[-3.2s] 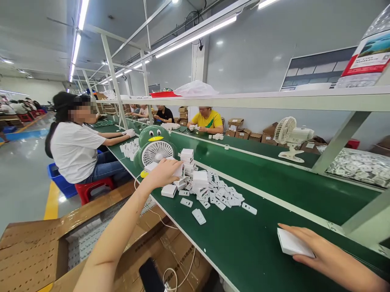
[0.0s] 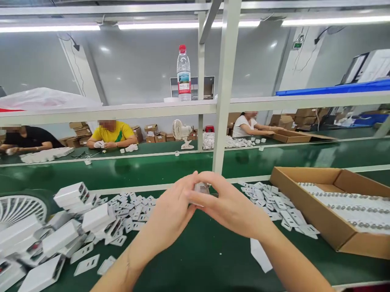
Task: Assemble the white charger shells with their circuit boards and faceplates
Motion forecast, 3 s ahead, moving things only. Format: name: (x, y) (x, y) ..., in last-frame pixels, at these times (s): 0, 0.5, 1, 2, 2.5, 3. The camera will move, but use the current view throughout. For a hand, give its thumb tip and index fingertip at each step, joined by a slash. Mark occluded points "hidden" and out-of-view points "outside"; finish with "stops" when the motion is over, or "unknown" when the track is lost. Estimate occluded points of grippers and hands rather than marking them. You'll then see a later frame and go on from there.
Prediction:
white charger shell with circuit board: (201, 192) (183, 165) (201, 174) (110, 187) (96, 207) (96, 207)
left hand: (200, 205)/(203, 174) (190, 179)/(181, 158) (201, 184)/(200, 159) (121, 193)/(118, 181) (114, 201)/(109, 176) unknown
right hand: (202, 200)/(181, 190) (223, 175)/(221, 158) (197, 186)/(196, 163) (215, 170)/(209, 158) (214, 179)/(207, 170) (222, 191)/(211, 182)

